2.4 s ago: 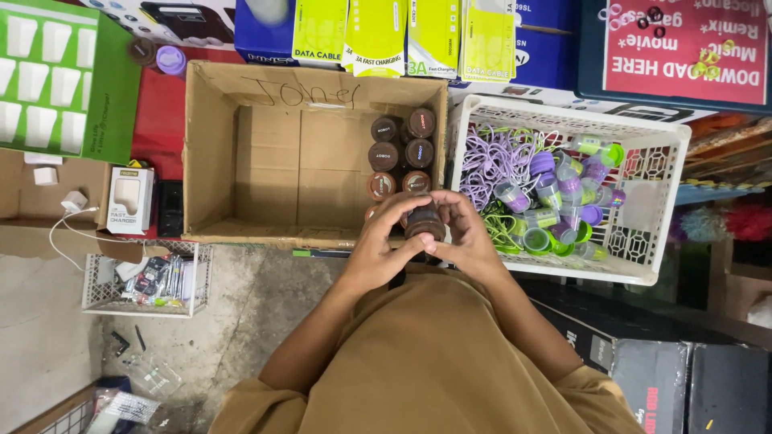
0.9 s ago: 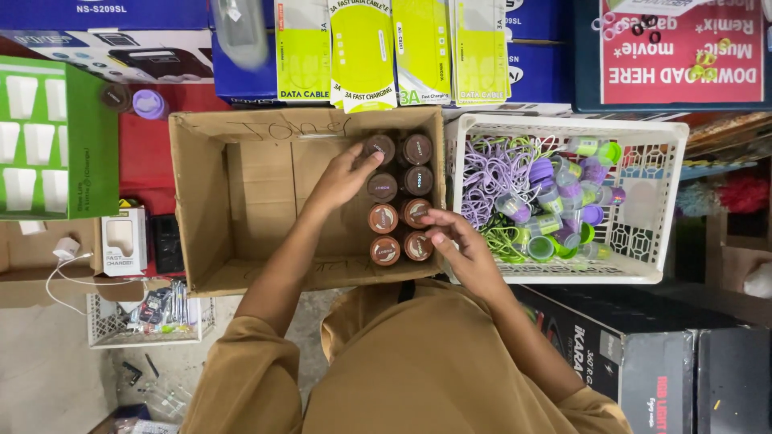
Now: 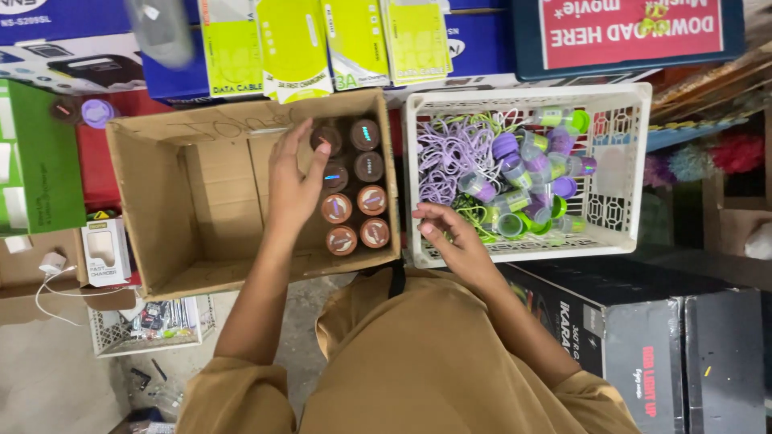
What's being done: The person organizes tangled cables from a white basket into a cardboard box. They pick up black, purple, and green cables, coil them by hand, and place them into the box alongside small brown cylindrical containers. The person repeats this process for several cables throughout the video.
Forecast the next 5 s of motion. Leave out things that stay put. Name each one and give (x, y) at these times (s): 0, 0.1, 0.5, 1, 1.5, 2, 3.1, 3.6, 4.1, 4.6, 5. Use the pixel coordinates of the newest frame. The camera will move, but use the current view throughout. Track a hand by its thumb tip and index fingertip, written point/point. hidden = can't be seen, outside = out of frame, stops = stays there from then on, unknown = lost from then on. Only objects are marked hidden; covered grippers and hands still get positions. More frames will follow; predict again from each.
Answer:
purple cable: (434, 183) (434, 183) (434, 183) (434, 183) (434, 183) (453, 172) (421, 211) (420, 218) (411, 229) (420, 238) (448, 223)
left hand: (328, 148)/(311, 122) (351, 159)/(337, 133) (479, 197)/(471, 170) (450, 157)/(445, 127) (462, 171)/(451, 151) (472, 163)/(464, 168) (420, 229)/(398, 206) (429, 221)/(415, 185) (420, 240)/(423, 222) (439, 238)/(451, 220) (465, 208)/(473, 192)
right hand: (425, 226)/(419, 208) (438, 228)/(432, 210) (493, 228)/(486, 212) (531, 225)/(520, 211) (541, 223)/(527, 208) (542, 224)/(528, 209) (487, 203)/(480, 193) (447, 217)/(431, 188) (411, 237)/(408, 227) (424, 257)/(419, 244) (469, 247)/(465, 236)

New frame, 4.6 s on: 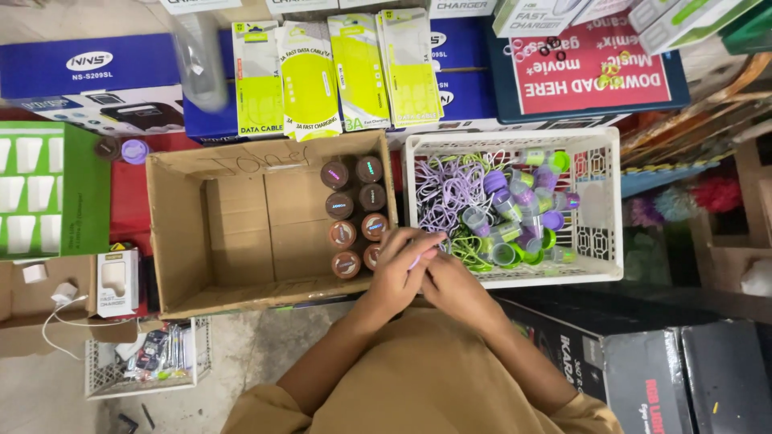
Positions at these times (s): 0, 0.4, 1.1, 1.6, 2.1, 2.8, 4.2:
purple cable: (416, 259) (447, 245) (513, 259) (495, 258) (466, 250) (404, 230) (408, 241)
left hand: (431, 252)/(440, 235) (453, 225)/(459, 210) (533, 261)/(522, 220) (526, 253)/(520, 236) (492, 251)/(482, 221) (378, 235)/(369, 214) (416, 277)/(398, 225)
right hand: (420, 274)/(415, 263) (459, 263)/(455, 252) (521, 248)/(516, 238) (511, 254)/(508, 251) (476, 259)/(464, 256) (401, 237)/(395, 229) (408, 226)/(400, 244)

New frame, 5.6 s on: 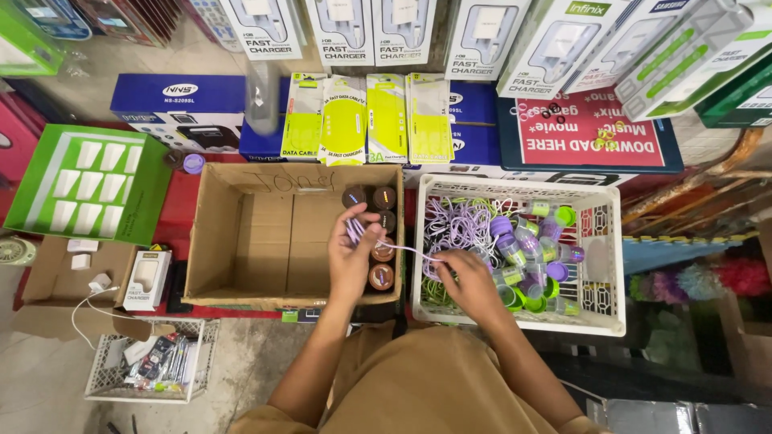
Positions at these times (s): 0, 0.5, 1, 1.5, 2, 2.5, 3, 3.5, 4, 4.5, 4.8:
purple cable: (365, 235) (395, 249) (417, 259) (404, 249) (400, 262) (386, 260) (391, 266) (410, 279) (396, 277) (326, 249) (315, 250)
left hand: (376, 227)/(366, 207) (411, 244)/(412, 233) (425, 266)/(428, 246) (412, 249)/(414, 243) (420, 261)/(410, 254) (412, 255)/(396, 258) (408, 250)/(388, 249) (420, 276)/(407, 279) (410, 292)/(397, 293) (331, 239)/(333, 246) (321, 236)/(322, 243)
right hand: (438, 267)/(435, 258) (432, 270)/(431, 259) (434, 254)/(442, 240) (452, 244)/(450, 237) (416, 266)/(410, 262) (402, 293)/(400, 284) (416, 318)/(409, 302) (441, 270)/(437, 265) (435, 243)/(435, 236) (383, 266)/(375, 258) (355, 285)/(360, 292)

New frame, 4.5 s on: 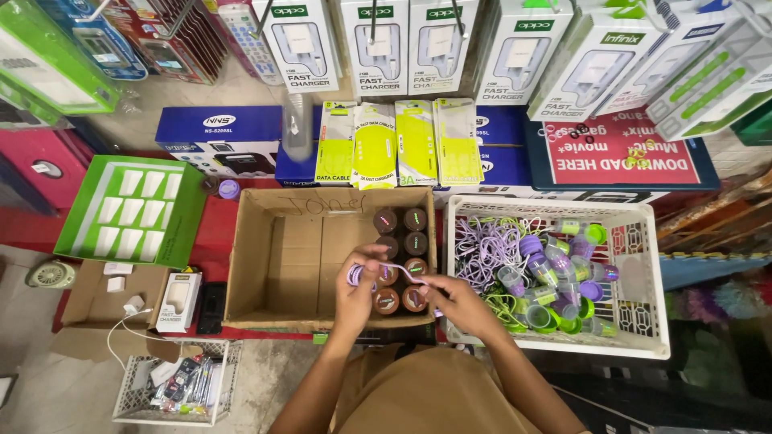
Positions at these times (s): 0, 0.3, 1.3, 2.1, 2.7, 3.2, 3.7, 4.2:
purple cable: (368, 272) (357, 274) (433, 302) (451, 294) (473, 306) (469, 303) (451, 305) (426, 287)
left hand: (375, 263)/(376, 270) (365, 260)/(365, 267) (441, 313)/(431, 309) (468, 288)/(462, 288) (458, 288)/(483, 294) (464, 291)/(478, 290) (462, 332)/(442, 267) (409, 302)/(414, 276)
right hand: (423, 289)/(414, 281) (396, 308)/(399, 315) (471, 299)/(471, 291) (478, 319)/(479, 317) (481, 331)/(488, 335) (465, 317)/(469, 284) (456, 290)/(445, 268) (430, 288)/(428, 265)

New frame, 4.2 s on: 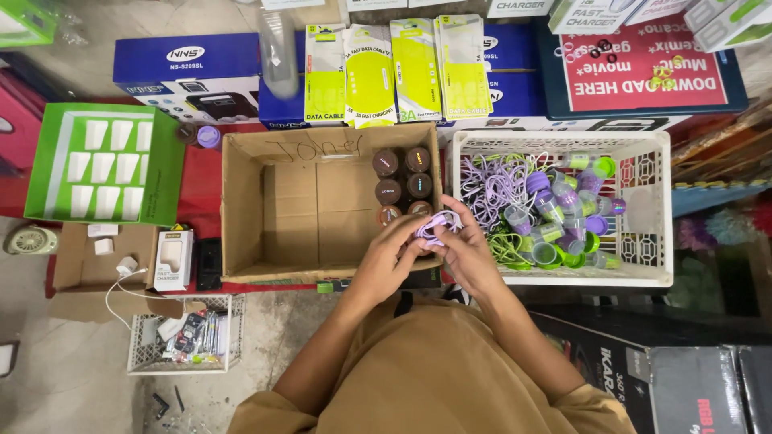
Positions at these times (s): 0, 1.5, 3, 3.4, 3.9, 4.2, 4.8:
purple cable: (438, 227) (415, 248) (539, 243) (547, 242) (563, 238) (561, 235) (581, 218)
left hand: (421, 243)/(426, 216) (413, 251)/(411, 239) (543, 243)/(533, 229) (557, 246)/(549, 234) (572, 242)/(567, 224) (564, 241)/(558, 227) (593, 198)/(590, 182)
right hand: (440, 228)/(438, 204) (411, 254)/(418, 233) (531, 254)/(527, 222) (551, 250)/(545, 236) (559, 248)/(555, 236) (563, 244)/(558, 228) (571, 226)/(567, 221)

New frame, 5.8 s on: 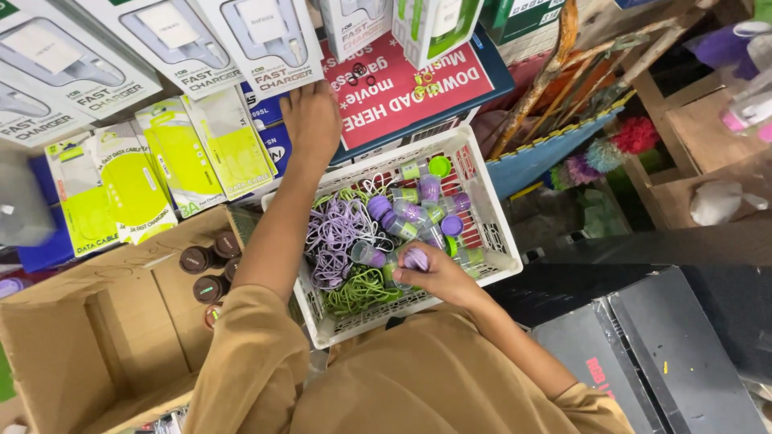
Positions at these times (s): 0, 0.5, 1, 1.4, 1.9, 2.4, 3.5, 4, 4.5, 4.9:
purple cable: (415, 259) (382, 263) (304, 325) (266, 357) (254, 370) (240, 364) (256, 361) (226, 373) (213, 395) (217, 389)
small pale pink rubber band: hidden (328, 247) (277, 343) (242, 375) (233, 387) (222, 395) (185, 386) (181, 387) (185, 403) (207, 384)
left hand: (334, 99)/(329, 92) (328, 244)/(329, 242) (270, 345)/(277, 340) (236, 387)/(237, 382) (228, 390)/(238, 379) (209, 406)/(219, 391) (195, 397)/(196, 367) (193, 402)/(187, 367) (197, 419)/(191, 382) (202, 400)/(202, 381)
right hand: (394, 276)/(400, 269) (356, 272)/(350, 261) (283, 339)/(286, 338) (248, 372)/(250, 368) (230, 388)/(236, 376) (222, 388)/(231, 373) (236, 375)/(244, 363) (222, 371)/(218, 368) (221, 374)/(214, 373) (226, 374)/(225, 370)

